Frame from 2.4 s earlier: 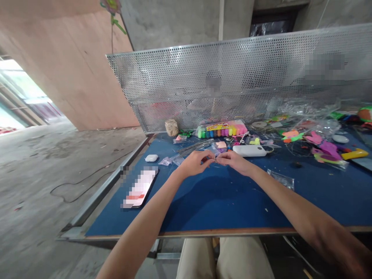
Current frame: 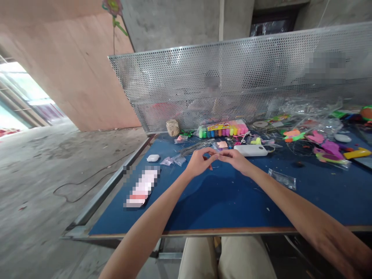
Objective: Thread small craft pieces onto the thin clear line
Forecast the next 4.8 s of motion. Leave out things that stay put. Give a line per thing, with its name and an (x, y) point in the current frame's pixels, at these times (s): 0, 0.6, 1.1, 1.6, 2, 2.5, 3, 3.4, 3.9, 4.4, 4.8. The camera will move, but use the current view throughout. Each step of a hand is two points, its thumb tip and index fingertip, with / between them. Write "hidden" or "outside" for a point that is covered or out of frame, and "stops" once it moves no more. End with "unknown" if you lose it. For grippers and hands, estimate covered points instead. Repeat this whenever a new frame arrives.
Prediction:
left hand: (219, 155)/(218, 156) (218, 155)/(217, 161) (216, 155)/(214, 161) (213, 153)/(213, 161) (220, 156)/(222, 152) (215, 159)/(218, 156) (213, 159)/(215, 158) (214, 159)/(215, 156) (215, 162)/(215, 159) (218, 163)/(222, 162) (217, 160)/(220, 158)
right hand: (218, 157)/(216, 160) (218, 156)/(218, 160) (218, 156)/(217, 157) (218, 156)/(216, 157) (219, 154)/(219, 157) (218, 157)/(217, 159) (217, 157)/(217, 159) (218, 157)/(218, 155) (218, 158)/(219, 158) (222, 160)/(223, 159) (221, 154)/(223, 155)

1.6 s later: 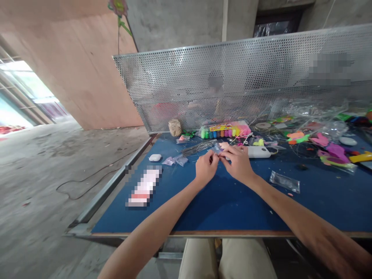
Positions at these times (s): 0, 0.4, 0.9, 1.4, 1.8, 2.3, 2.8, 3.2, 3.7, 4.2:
left hand: (216, 154)/(215, 162) (222, 156)/(225, 153) (217, 160)/(221, 157) (216, 160)/(217, 159) (216, 159)/(217, 157) (218, 163)/(217, 160) (221, 164)/(224, 163) (220, 161)/(222, 159) (221, 164)/(225, 161) (216, 161)/(220, 158)
right hand: (220, 157)/(218, 158) (221, 155)/(221, 158) (221, 157)/(219, 160) (220, 157)/(219, 159) (221, 158)/(220, 156) (221, 159)/(221, 159) (224, 161)/(225, 160) (224, 155)/(226, 156) (223, 156)/(225, 156) (221, 157)/(221, 157)

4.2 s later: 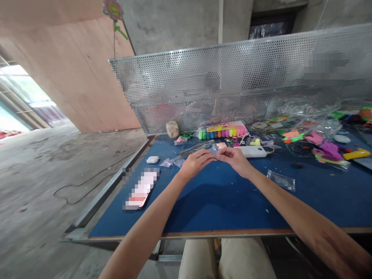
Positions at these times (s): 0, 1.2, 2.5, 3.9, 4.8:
left hand: (213, 162)/(217, 159) (213, 157)/(215, 156) (217, 165)/(215, 160) (219, 166)/(218, 162) (218, 159)/(216, 159)

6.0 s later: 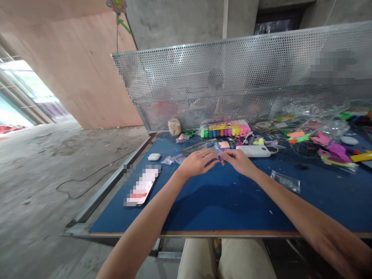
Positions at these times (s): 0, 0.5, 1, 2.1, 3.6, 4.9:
left hand: (217, 164)/(219, 160) (216, 165)/(217, 161) (217, 164)/(219, 159) (221, 155)/(219, 160) (214, 160)/(219, 158) (217, 159)/(218, 156)

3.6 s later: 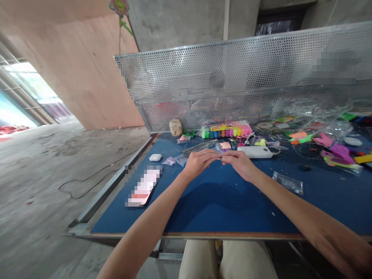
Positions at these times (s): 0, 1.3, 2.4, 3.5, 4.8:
left hand: (216, 160)/(221, 158) (219, 160)/(220, 157) (219, 156)/(222, 155) (220, 157)/(220, 155) (218, 154)/(220, 149)
right hand: (222, 159)/(222, 160) (226, 159)/(228, 165) (224, 155)/(223, 157) stops

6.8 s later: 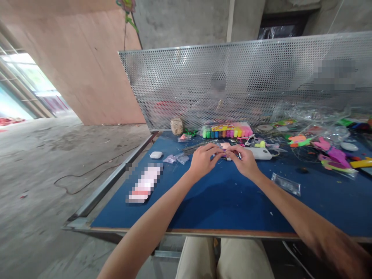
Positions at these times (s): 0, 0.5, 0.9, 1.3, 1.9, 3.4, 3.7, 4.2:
thin clear line: (225, 157) (223, 163) (222, 164) (222, 163) (221, 163) (223, 160) stops
left hand: (223, 154)/(223, 153) (220, 154)/(223, 153) (221, 158)/(224, 159) (220, 157)/(223, 156) (220, 155)/(220, 156) (220, 161)/(218, 157) (221, 161)/(221, 157) (224, 158)/(222, 156)
right hand: (228, 152)/(226, 154) (230, 152)/(226, 152) (227, 156)/(226, 159) (225, 155)/(225, 161) (225, 156)/(225, 161) (227, 157)/(224, 155) stops

